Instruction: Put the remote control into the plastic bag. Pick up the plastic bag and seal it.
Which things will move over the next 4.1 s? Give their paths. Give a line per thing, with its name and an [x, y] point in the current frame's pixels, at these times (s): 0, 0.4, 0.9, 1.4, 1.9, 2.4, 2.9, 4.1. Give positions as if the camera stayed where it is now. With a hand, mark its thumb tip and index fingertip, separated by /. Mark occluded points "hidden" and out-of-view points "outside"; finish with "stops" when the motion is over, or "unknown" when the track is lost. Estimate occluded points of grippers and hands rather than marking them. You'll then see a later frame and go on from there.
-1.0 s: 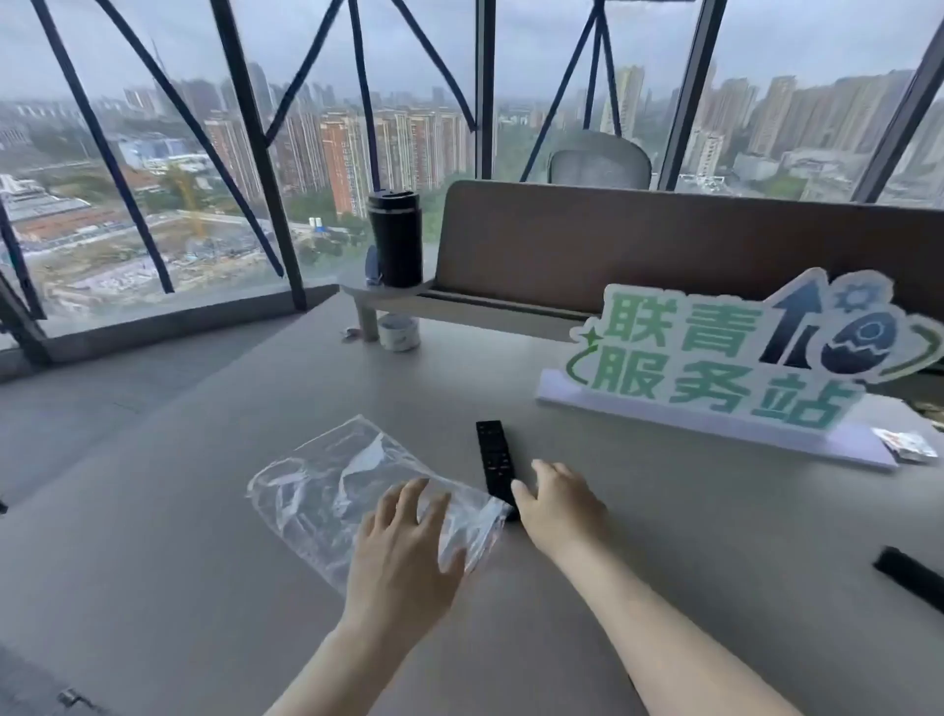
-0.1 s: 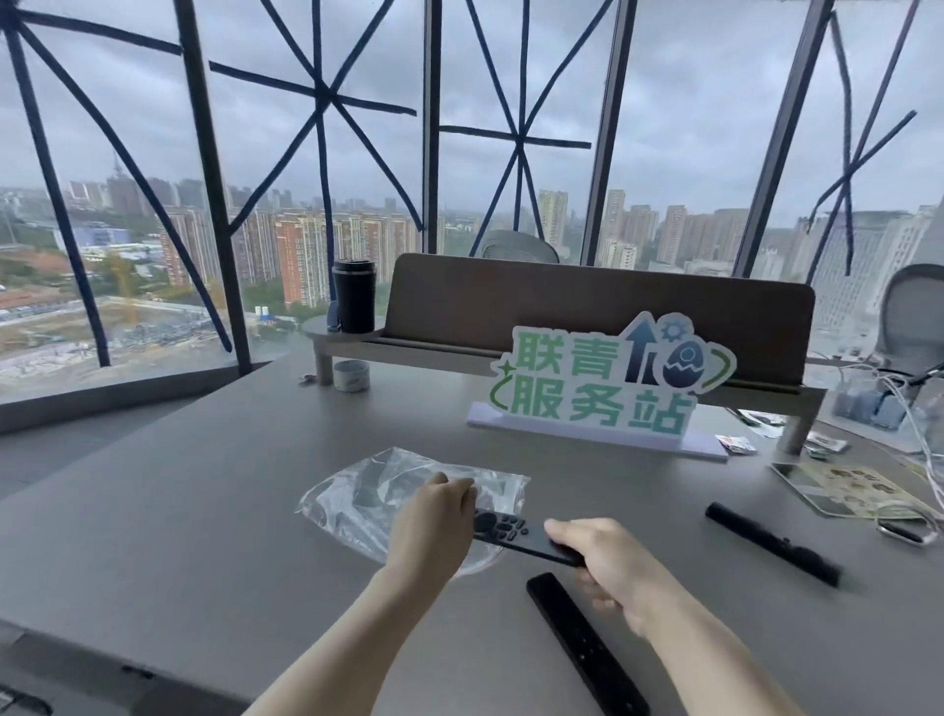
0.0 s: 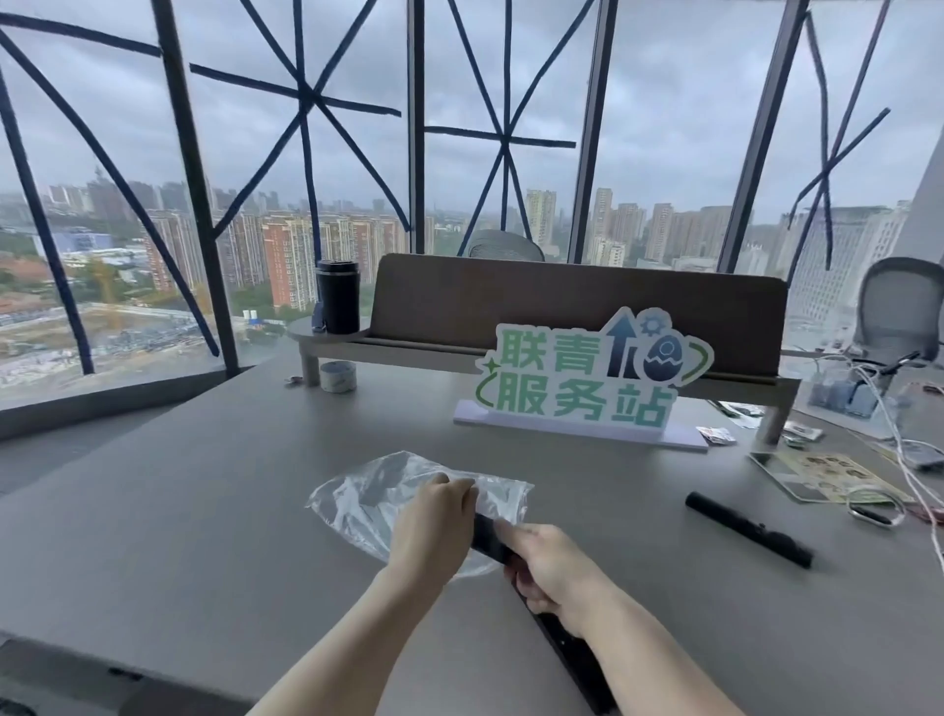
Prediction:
clear plastic zip bag: [410, 509] [410, 522] [427, 525] [512, 533] [516, 537] [515, 539] [507, 543] [570, 489]
black remote control with buttons: [491, 537] [518, 558] [518, 558] [518, 558] [518, 558] [518, 558] [518, 558] [516, 539]
slim black remote control: [572, 652] [572, 652] [650, 602] [583, 556] [583, 556] [583, 556] hidden [566, 557]
long black remote control: [748, 530] [748, 530] [748, 530] [748, 530] [750, 532] [728, 586] [554, 556] [592, 593]
left hand: [466, 489]/[458, 517] [457, 501]/[460, 484] [504, 515]/[508, 517] [586, 504]/[590, 500] [575, 535]/[577, 541] [572, 515]/[575, 525] [551, 529]/[555, 536] [495, 398]/[497, 378]
right hand: [496, 524]/[504, 557] [571, 576]/[596, 603] [647, 592]/[663, 627] [675, 576]/[656, 570] [787, 544]/[796, 542] [757, 590]/[784, 617] [639, 575]/[620, 578] [658, 373]/[655, 387]

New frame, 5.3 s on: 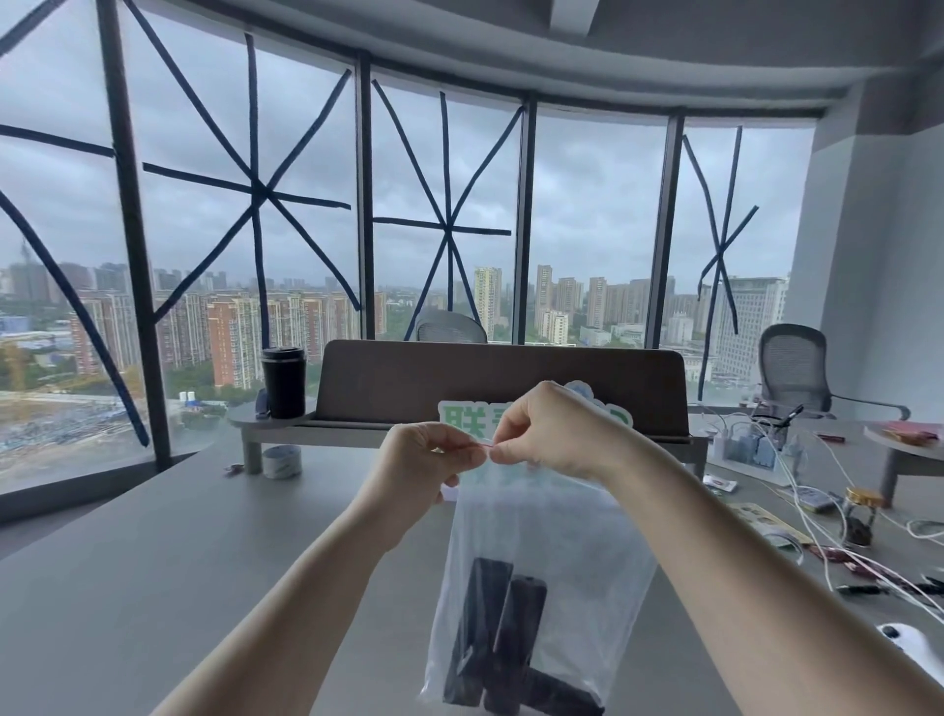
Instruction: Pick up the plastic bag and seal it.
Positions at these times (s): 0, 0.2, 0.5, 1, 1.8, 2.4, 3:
clear plastic zip bag: [538, 583] [532, 589] [531, 587] [531, 585] [470, 569] [388, 541] [323, 501]
black remote control with buttons: [479, 623] [477, 629] [477, 629] [479, 629] [417, 609] [348, 580] [318, 507]
slim black remote control: [516, 635] [513, 641] [513, 639] [515, 640] [456, 622] [377, 584] hidden
long black remote control: [546, 691] [544, 697] [546, 696] [546, 698] [485, 683] [403, 634] [341, 494]
left hand: [485, 455]/[486, 454] [487, 459]/[487, 459] [483, 458]/[481, 459] [484, 452]/[479, 460] [395, 443]/[394, 450] [322, 430]/[323, 426] [257, 496]/[260, 496]
right hand: [493, 446]/[497, 453] [488, 460]/[494, 467] [482, 453]/[488, 464] [484, 453]/[491, 466] [559, 464]/[567, 485] [461, 417]/[462, 434] [371, 498]/[375, 509]

